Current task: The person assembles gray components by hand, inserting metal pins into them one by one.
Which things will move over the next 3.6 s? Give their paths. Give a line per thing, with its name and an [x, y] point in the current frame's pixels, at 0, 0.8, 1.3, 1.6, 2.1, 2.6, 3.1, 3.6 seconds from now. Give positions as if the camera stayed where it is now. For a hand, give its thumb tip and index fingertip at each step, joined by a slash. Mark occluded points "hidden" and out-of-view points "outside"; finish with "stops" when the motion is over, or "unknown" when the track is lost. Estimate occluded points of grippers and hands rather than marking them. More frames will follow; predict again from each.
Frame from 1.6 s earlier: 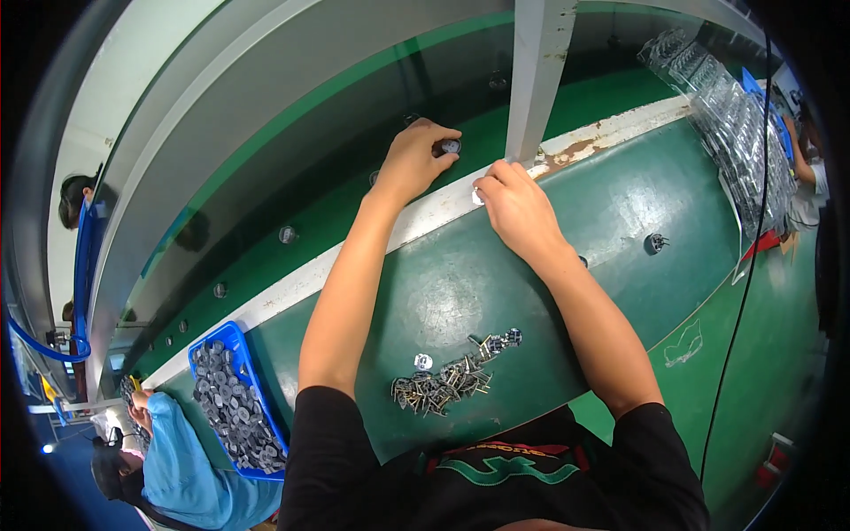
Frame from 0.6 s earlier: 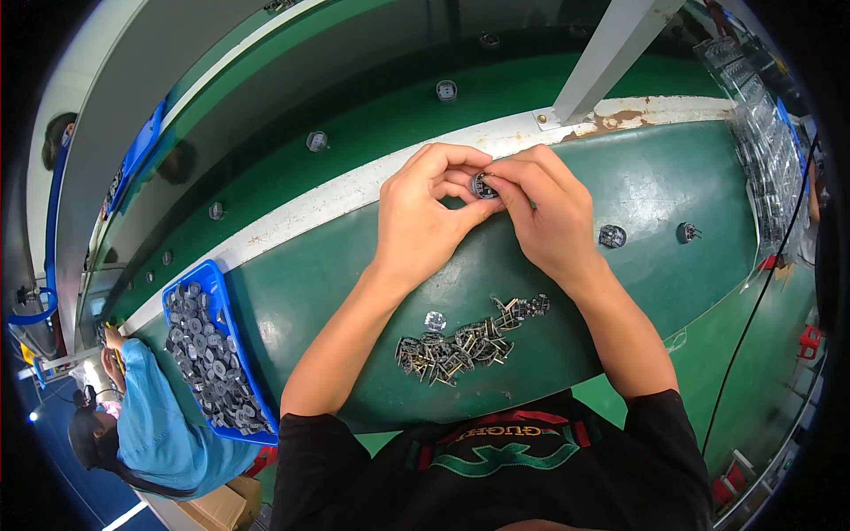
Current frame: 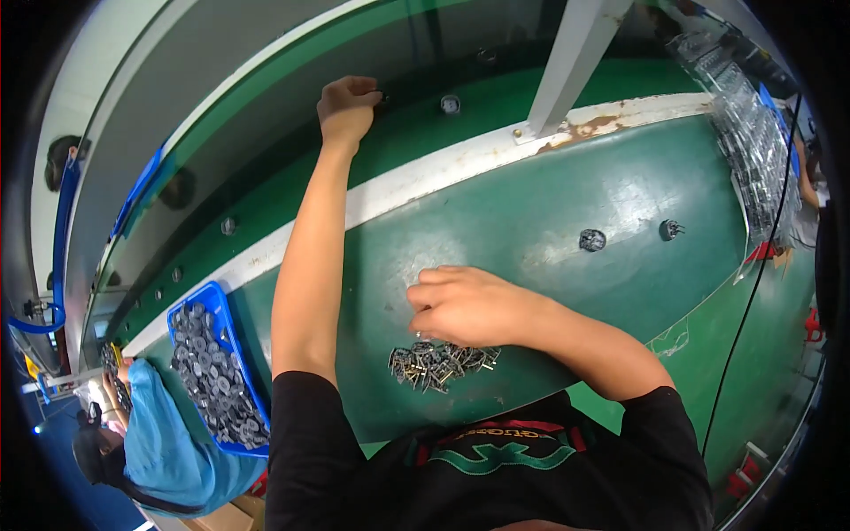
gray round plastic housing: [381, 98] [549, 32] stops
gray round plastic housing: [450, 104] [484, 166] [479, 194] [475, 192] [356, 92] [376, 75] [418, 44] [418, 44]
gray round plastic housing: [297, 164] [297, 164] [297, 164] [297, 164] [297, 164] [460, 97] [477, 184] [436, 215]
round insert with metal pins: [458, 264] [501, 167] [483, 194] [480, 194] hidden hidden hidden hidden
round insert with metal pins: hidden hidden hidden hidden hidden hidden [485, 192] [481, 218]
left hand: [383, 90]/[376, 80] [485, 188]/[487, 146] [489, 214]/[485, 173] [489, 211]/[484, 172] [350, 97]/[345, 91] [430, 108]/[415, 94] [472, 219]/[459, 160] [488, 234]/[474, 171]
right hand: [432, 334]/[420, 319] [509, 165]/[510, 153] [493, 186]/[491, 178] [493, 188]/[487, 175] [490, 298]/[503, 287] [468, 242]/[474, 227] [497, 190]/[493, 158] [491, 211]/[478, 179]

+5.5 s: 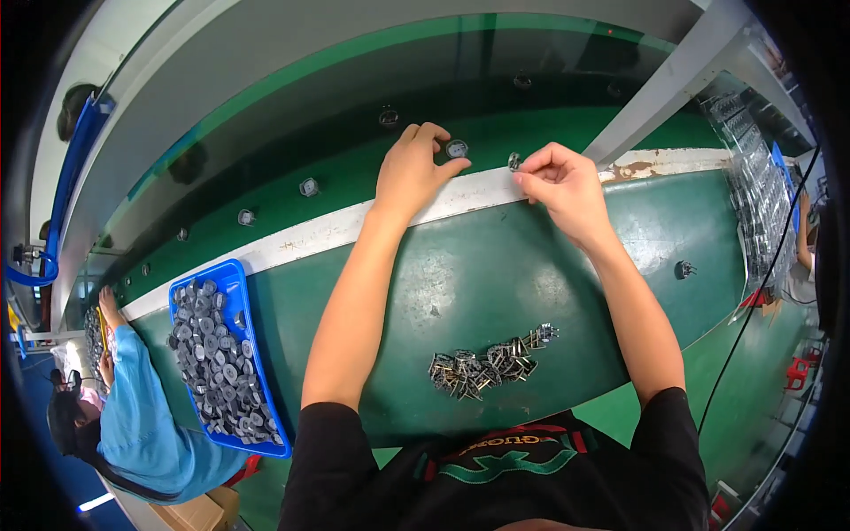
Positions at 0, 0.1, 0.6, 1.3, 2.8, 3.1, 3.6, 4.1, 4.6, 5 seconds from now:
gray round plastic housing: [456, 149] [456, 149] [481, 145] [502, 139] [533, 113] stops
gray round plastic housing: [308, 187] [308, 187] [308, 187] [308, 187] [409, 145] [405, 155] [414, 145] [444, 144] [463, 143] [481, 146]
round insert with metal pins: [514, 162] [518, 151] [499, 149] [509, 145] hidden hidden hidden hidden hidden hidden
round insert with metal pins: hidden hidden hidden hidden [542, 292] [495, 200] [460, 150] [475, 151] hidden hidden
left hand: [451, 161]/[447, 135] [460, 158]/[460, 126] [477, 163]/[474, 141] [509, 157]/[498, 143] [416, 166]/[425, 135] [429, 171]/[432, 142] [448, 164]/[440, 147] [471, 166]/[454, 154] [485, 162]/[468, 152] [498, 161]/[483, 150]
right hand: [515, 176]/[518, 173] [518, 163]/[523, 158] [508, 148]/[503, 145] [520, 140]/[516, 135] [556, 308]/[553, 301] [506, 204]/[492, 192] [469, 143]/[468, 139] [480, 136]/[477, 135] [501, 146]/[496, 140] [507, 145]/[500, 138]

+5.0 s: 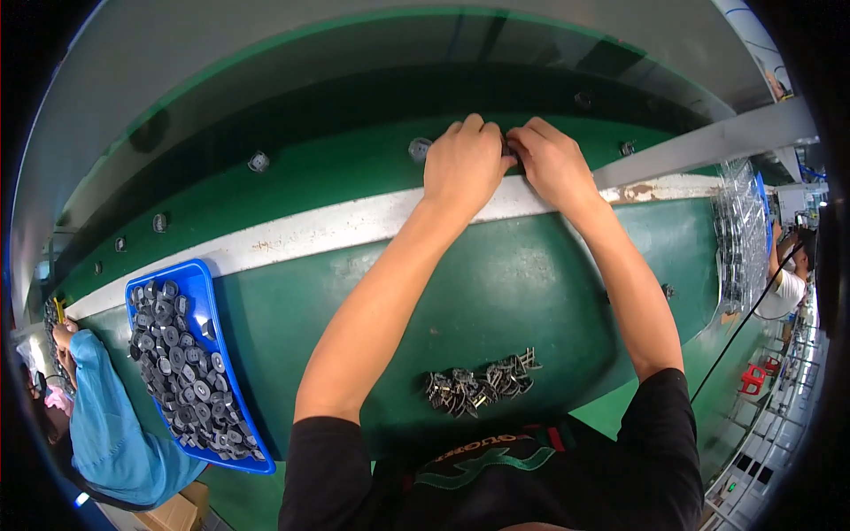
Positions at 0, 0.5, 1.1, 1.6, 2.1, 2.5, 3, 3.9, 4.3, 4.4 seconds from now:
gray round plastic housing: [509, 150] [590, 155] [590, 155] [590, 155] [590, 155] [590, 155] [590, 155] [590, 155] hidden hidden
gray round plastic housing: [420, 150] [435, 133] [446, 152] [447, 146] [460, 149] [453, 153] [465, 153] [519, 157] stops
gray round plastic housing: [259, 162] [259, 162] [259, 162] [259, 162] [259, 162] [259, 162] [259, 162] [259, 162] [439, 152] [439, 152]
round insert with metal pins: hidden hidden [471, 266] [491, 224] [476, 148] [461, 151] hidden hidden hidden hidden
round insert with metal pins: hidden hidden [415, 355] [415, 355] [415, 355] [415, 355] [415, 355] [467, 203] [471, 185] [472, 180]
left hand: [509, 161]/[494, 147] [444, 140]/[447, 115] [440, 161]/[448, 134] [441, 155]/[446, 123] [451, 159]/[451, 113] [452, 161]/[450, 110] [426, 141]/[437, 98] [430, 158]/[425, 133] [437, 163]/[428, 140] [437, 164]/[429, 140]
right hand: [521, 146]/[515, 137] [488, 329]/[467, 320] [482, 261]/[483, 257] [516, 236]/[497, 228] [484, 140]/[481, 136] [470, 142]/[470, 138] [480, 151]/[473, 130] [470, 206]/[453, 188] [479, 188]/[461, 184] [480, 181]/[463, 181]

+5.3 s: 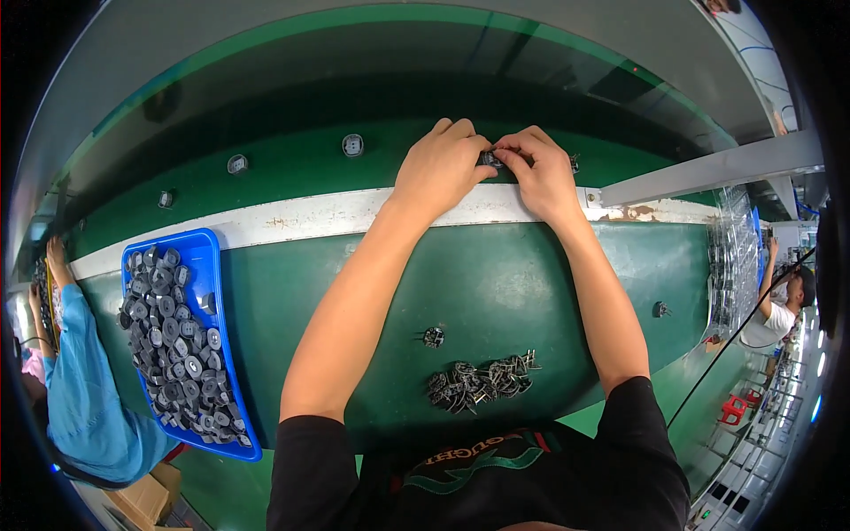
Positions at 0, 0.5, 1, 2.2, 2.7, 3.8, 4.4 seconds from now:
gray round plastic housing: [491, 159] [508, 163] [580, 168] [580, 168] [580, 168] [580, 168] hidden
gray round plastic housing: [352, 145] [375, 146] [403, 148] [452, 162] [477, 158] [566, 88] [566, 88]
gray round plastic housing: [238, 163] [238, 163] [238, 163] [238, 163] [238, 163] [238, 163] [457, 163]
round insert with metal pins: [433, 337] [433, 337] hidden [457, 162] [478, 157] hidden hidden
left hand: [489, 172]/[483, 151] [443, 145]/[451, 129] [398, 157]/[401, 133] [449, 170]/[442, 152] [470, 163]/[462, 148] [401, 113]/[395, 84] [424, 167]/[433, 142]
right hand: [506, 151]/[502, 144] [522, 164]/[517, 146] [443, 337]/[426, 332] [466, 151]/[458, 145] [487, 150]/[480, 143] [472, 371]/[475, 356] [503, 330]/[485, 319]

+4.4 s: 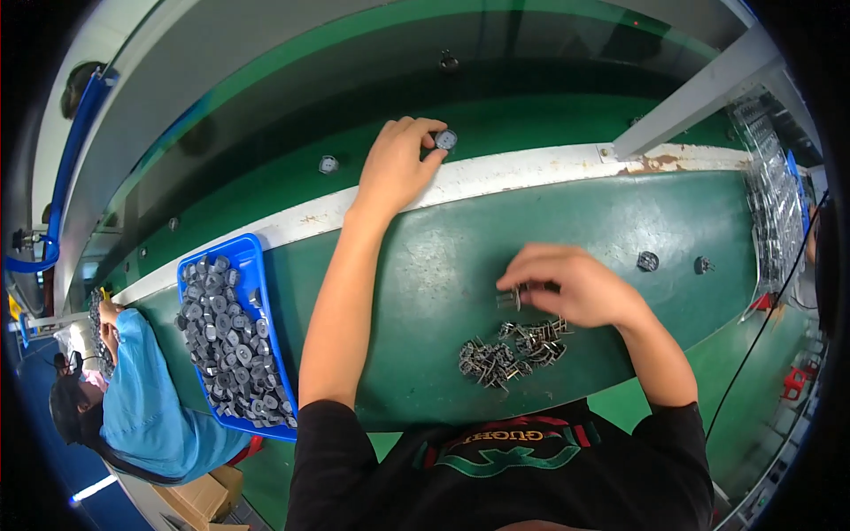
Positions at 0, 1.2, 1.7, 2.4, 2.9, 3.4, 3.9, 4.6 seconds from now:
gray round plastic housing: [445, 139] [452, 130] [450, 133] [456, 135] [457, 139] [464, 141] [473, 140] [521, 203]
round insert with metal pins: [518, 295] [476, 143] [478, 139] [480, 143] [476, 144] hidden hidden [517, 208]
round insert with metal pins: [506, 301] [483, 222] [483, 222] [483, 222] [483, 222] [483, 222] [483, 222] hidden
left hand: [436, 153]/[439, 128] [468, 154]/[463, 133] [471, 152]/[464, 132] [471, 152]/[464, 133] [474, 152]/[466, 137] [480, 149]/[471, 136] [482, 148]/[473, 137] [509, 224]/[504, 183]
right hand: [527, 297]/[507, 286] [486, 149]/[485, 144] [495, 143]/[487, 135] [484, 130]/[471, 105] [484, 131]/[464, 110] [493, 129]/[487, 115] [496, 126]/[487, 116] [532, 199]/[531, 185]

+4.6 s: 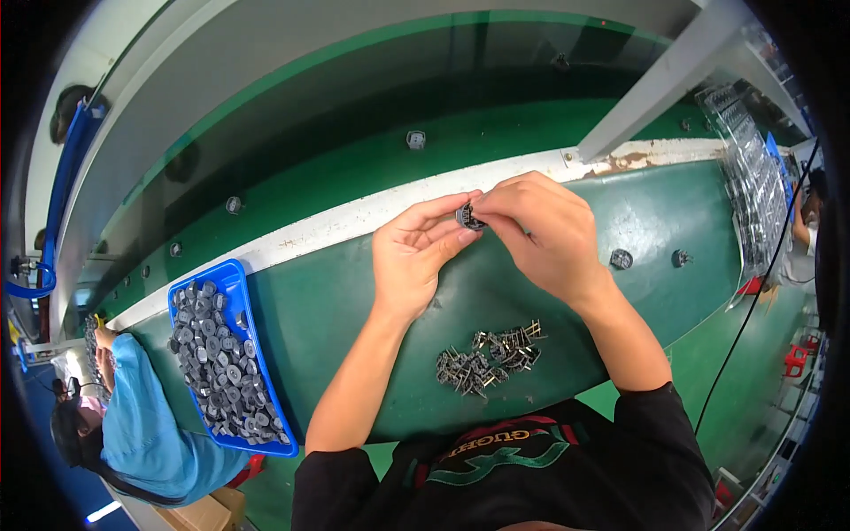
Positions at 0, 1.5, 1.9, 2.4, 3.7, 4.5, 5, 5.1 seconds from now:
gray round plastic housing: [466, 215] [446, 108] stops
gray round plastic housing: [416, 139] [464, 219] [463, 271] [469, 272] [386, 118] [451, 113] stops
gray round plastic housing: [234, 204] [234, 204] [234, 204] [234, 204] hidden [468, 248] [490, 272] [488, 274]
round insert with metal pins: hidden [493, 214] [475, 271] [477, 269] hidden hidden hidden hidden
round insert with metal pins: hidden hidden hidden hidden hidden [491, 256] [480, 279] [479, 281]
left hand: [469, 235]/[462, 196] [463, 229]/[453, 200] [463, 291]/[446, 259] [461, 292]/[457, 253] [370, 113]/[363, 111] [442, 265]/[438, 230] [479, 296]/[467, 259] [480, 296]/[470, 261]
right hand: [487, 209]/[482, 196] [492, 212]/[481, 209] [481, 268]/[480, 254] [486, 265]/[490, 249] [474, 335]/[474, 327] [494, 255]/[486, 240] [493, 274]/[491, 266] [495, 276]/[491, 268]

